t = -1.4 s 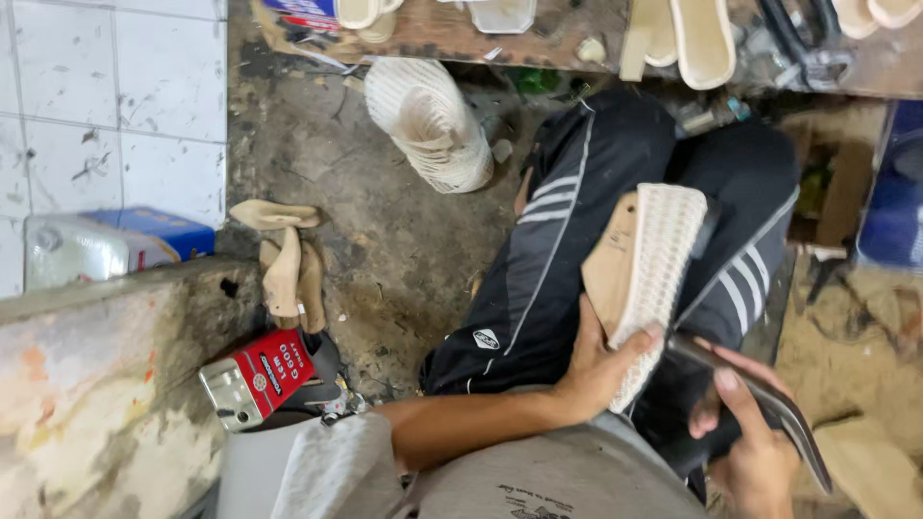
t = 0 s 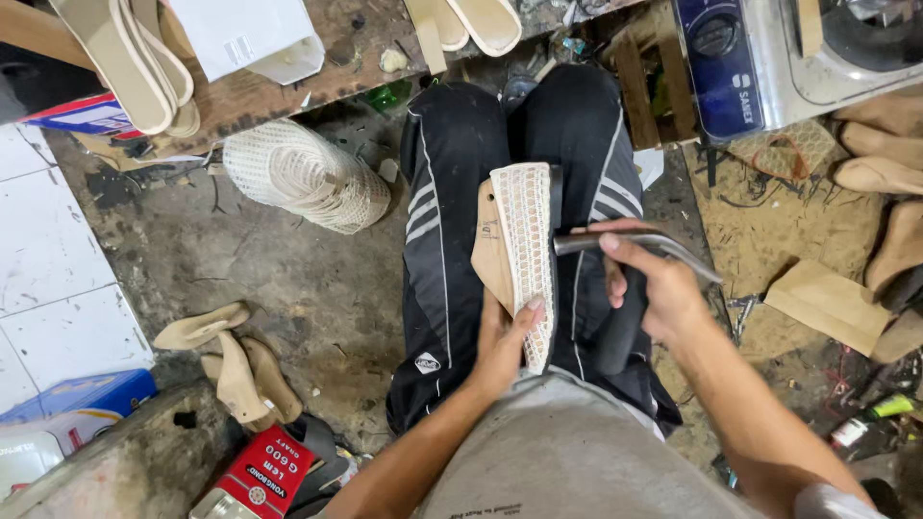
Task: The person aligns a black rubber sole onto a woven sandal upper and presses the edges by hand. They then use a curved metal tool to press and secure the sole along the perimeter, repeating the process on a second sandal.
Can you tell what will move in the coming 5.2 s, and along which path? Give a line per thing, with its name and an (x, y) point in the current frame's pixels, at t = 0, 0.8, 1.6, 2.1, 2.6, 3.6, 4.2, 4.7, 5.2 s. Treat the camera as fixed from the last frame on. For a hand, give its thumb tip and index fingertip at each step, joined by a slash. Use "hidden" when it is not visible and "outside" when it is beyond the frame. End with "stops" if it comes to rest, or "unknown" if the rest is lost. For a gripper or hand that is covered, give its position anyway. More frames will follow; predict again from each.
cream woven shoe with black sole on a wooden last: (521, 259) (533, 272) (533, 270) (546, 321) (536, 311) (543, 299) (540, 305) (541, 311) (543, 301)
curved metal cobbler's hammer with black handle: (639, 245) (663, 269) (637, 264) (683, 315) (660, 350) (654, 304) (654, 287) (655, 300) (657, 285)
left hand: (537, 299)/(515, 262) (542, 217)/(529, 186) (549, 204)/(543, 187) (545, 239)/(544, 224) (547, 236)/(543, 226) (559, 243)/(548, 227) (549, 234)/(546, 220) (552, 242)/(551, 227) (555, 248)/(552, 231)
right hand: (604, 238)/(588, 227) (644, 264)/(627, 248) (606, 255)/(603, 245) (655, 311)/(633, 295) (621, 351)/(612, 338) (609, 299)/(604, 283) (611, 288)/(604, 272) (625, 297)/(617, 281) (637, 285)/(624, 276)

